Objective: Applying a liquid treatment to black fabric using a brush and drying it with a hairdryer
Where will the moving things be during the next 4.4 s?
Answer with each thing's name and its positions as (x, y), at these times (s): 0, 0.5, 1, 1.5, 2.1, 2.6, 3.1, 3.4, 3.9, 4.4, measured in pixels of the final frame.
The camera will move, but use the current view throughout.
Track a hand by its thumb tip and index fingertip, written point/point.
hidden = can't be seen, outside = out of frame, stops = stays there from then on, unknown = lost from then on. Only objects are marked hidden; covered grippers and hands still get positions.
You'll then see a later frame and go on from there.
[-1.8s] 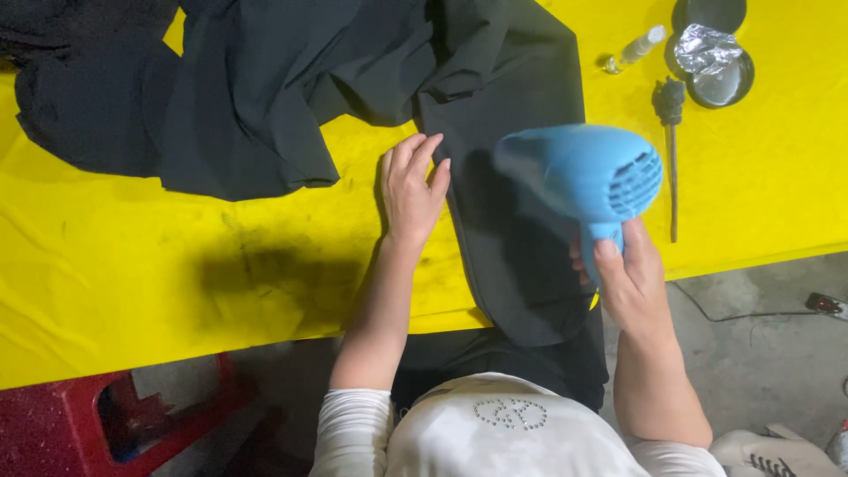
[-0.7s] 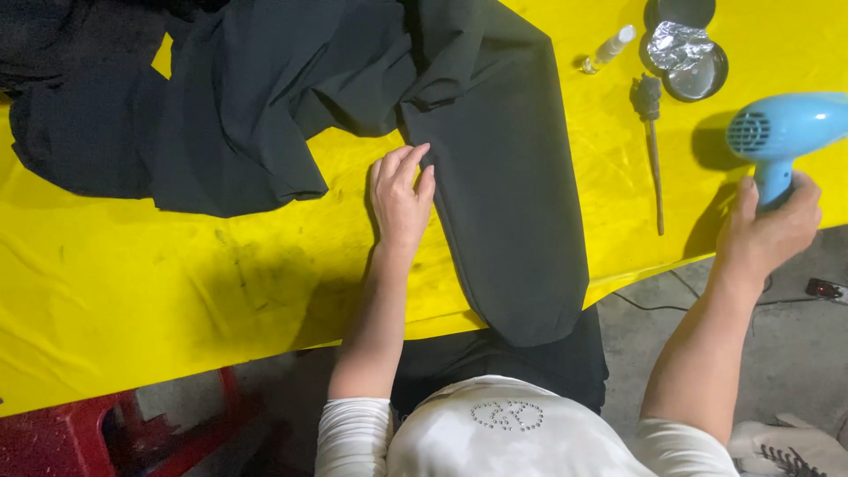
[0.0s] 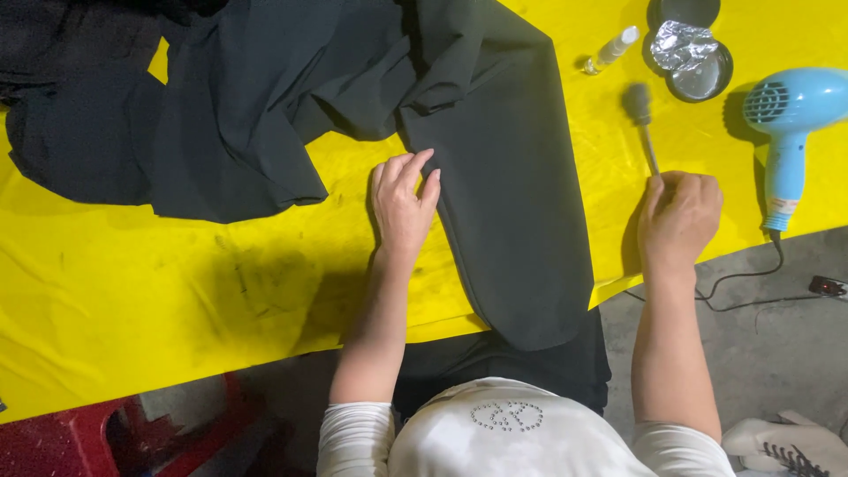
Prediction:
stick brush with dark padded tip: (649, 148) (753, 37) (752, 26) (627, 141) (570, 172) (543, 167) (540, 154) (543, 139) (559, 134) (569, 169)
left hand: (439, 168)/(430, 151) (435, 167)/(429, 151) (433, 165)/(428, 150) (431, 165)/(427, 155) (431, 172)/(433, 164) (430, 170)/(434, 161) (430, 171)/(434, 161) (428, 173)/(427, 170) (427, 172)/(431, 166) (432, 170)/(434, 154)
right hand: (660, 175)/(665, 182) (780, 76)/(786, 56) (781, 66)/(780, 42) (669, 186)/(653, 160) (597, 221)/(585, 195) (558, 220)/(545, 191) (560, 212)/(549, 181) (560, 188)/(552, 159) (577, 178)/(565, 154) (583, 217)/(575, 194)

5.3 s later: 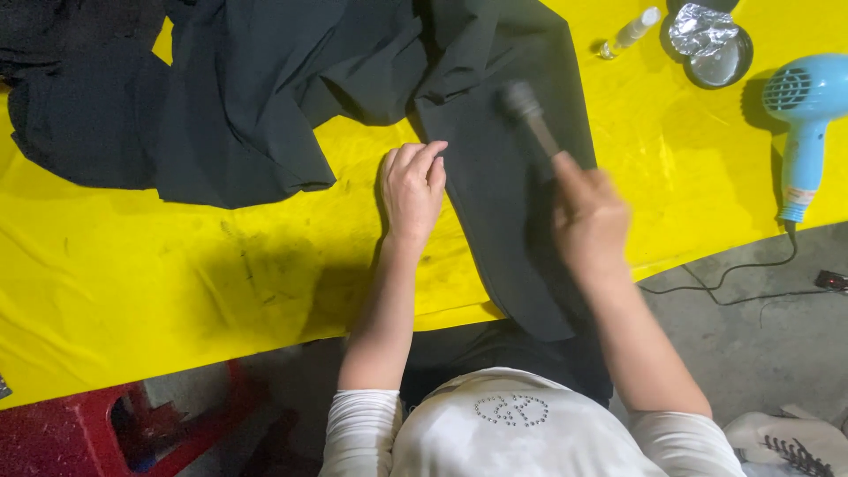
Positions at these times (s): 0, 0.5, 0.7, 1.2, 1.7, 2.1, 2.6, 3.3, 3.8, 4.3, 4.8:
stick brush with dark padded tip: (546, 138) (571, 130) (498, 174) (517, 165) (493, 192) (512, 157) (543, 148) (496, 154) (508, 172) (522, 158) (541, 127)
right hand: (565, 187)/(556, 164) (591, 180)/(587, 153) (530, 206)/(520, 191) (547, 207)/(538, 186) (511, 225)/(501, 197) (538, 208)/(520, 171) (560, 210)/(538, 168) (532, 205)/(506, 170) (542, 224)/(517, 186) (556, 210)/(533, 177) (567, 185)/(547, 144)

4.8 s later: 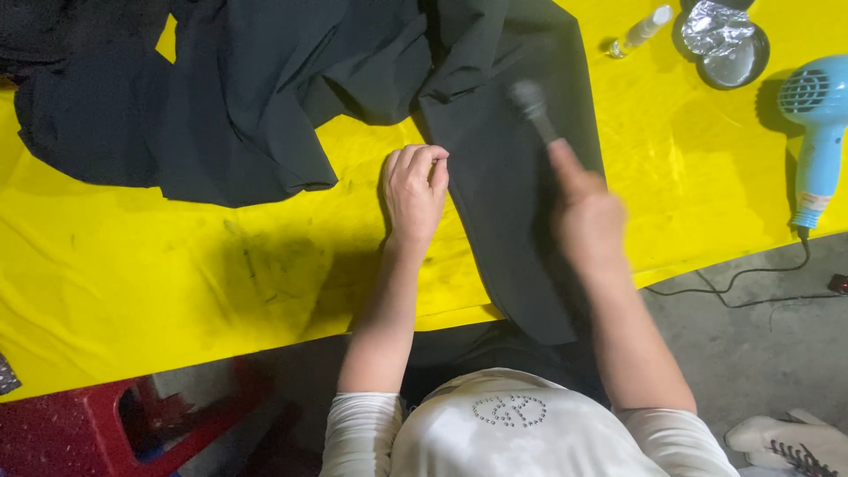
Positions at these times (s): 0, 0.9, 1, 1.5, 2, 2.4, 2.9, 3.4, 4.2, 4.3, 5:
stick brush with dark padded tip: (549, 134) (577, 174) (646, 150) (700, 134) (664, 133) stops
small clear spray bottle: (641, 30) (641, 30) (641, 30) (641, 30) (641, 30) (641, 30) (646, 46) (576, 119) (568, 132) (594, 106) (561, 131)
right hand: (575, 189)/(555, 146) (595, 227)/(576, 197) (644, 206)/(633, 167) (678, 172)/(688, 162) (675, 121)/(697, 105) (642, 40)/(687, 7) (627, 54)/(650, 23) (553, 144)/(562, 92) (574, 147)/(569, 108) (583, 128)/(585, 75) (561, 147)/(560, 110)

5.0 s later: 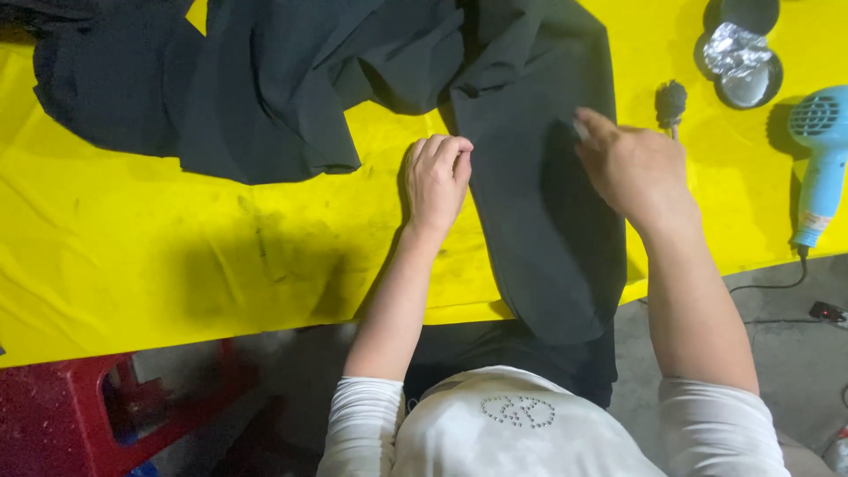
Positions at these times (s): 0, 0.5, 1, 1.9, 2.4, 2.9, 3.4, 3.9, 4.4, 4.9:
light blue hairdryer: (824, 133) (824, 133) (824, 133) (824, 133) (824, 133) outside (798, 174) (650, 193) (770, 193) (659, 150)
small clear spray bottle: (583, 133) (626, 107) (578, 125) (662, 45) stops
right hand: (582, 148)/(583, 113) (623, 113)/(649, 61) (572, 146)/(584, 103) (652, 50)/(673, 25) (811, 128)/outside (803, 185)/(827, 196) (805, 252)/(756, 238) (664, 260)/(647, 220) (761, 270)/(720, 249) (650, 213)/(638, 204)

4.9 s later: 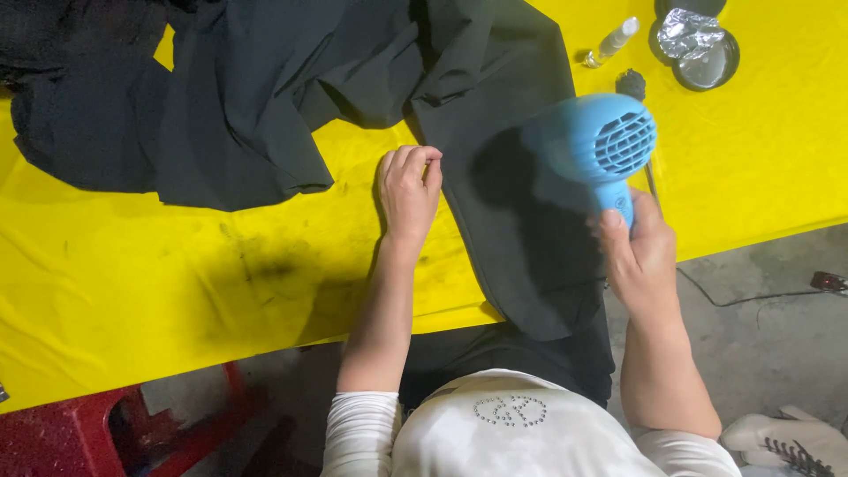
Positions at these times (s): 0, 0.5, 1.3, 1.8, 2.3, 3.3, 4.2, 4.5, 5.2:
light blue hairdryer: (599, 146) (590, 161) (801, 110) (775, 101) stops
stick brush with dark padded tip: (632, 87) (632, 87) (632, 87) (650, 131) (774, 30) (749, 5) (509, 177) (458, 193) (522, 155)
right hand: (610, 205)/(602, 196) (603, 217)/(585, 205) (758, 154)/(788, 167) (637, 162)/(655, 158) (792, 66)/(788, 50) (788, 43)/(778, 48) (577, 224)/(563, 211) (510, 243)/(490, 211) (551, 215)/(535, 183)

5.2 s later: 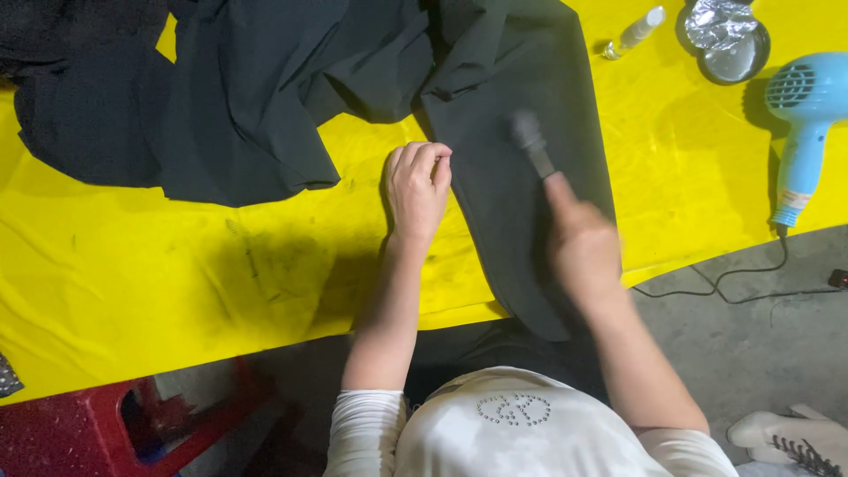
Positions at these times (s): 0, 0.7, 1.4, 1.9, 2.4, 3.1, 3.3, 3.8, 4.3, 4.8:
stick brush with dark padded tip: (545, 166) (576, 136) (543, 180) (584, 171) (591, 161) (547, 183) (559, 179) (559, 181) (516, 215) (531, 201)
left hand: (445, 156)/(448, 153) (446, 157)/(449, 153) (444, 156)/(449, 152) (447, 157)/(450, 154) (447, 158)/(449, 153) (448, 157)/(445, 140) (464, 165)/(457, 131) (472, 167)/(476, 154) (458, 161)/(463, 124) (446, 149)/(440, 107)
right hand: (566, 215)/(550, 182) (588, 194)/(576, 155) (574, 228)/(553, 196) (603, 223)/(588, 189) (613, 216)/(597, 184) (574, 233)/(558, 204) (585, 232)/(574, 203) (585, 239)/(575, 203) (552, 256)/(534, 230) (566, 247)/(548, 213)

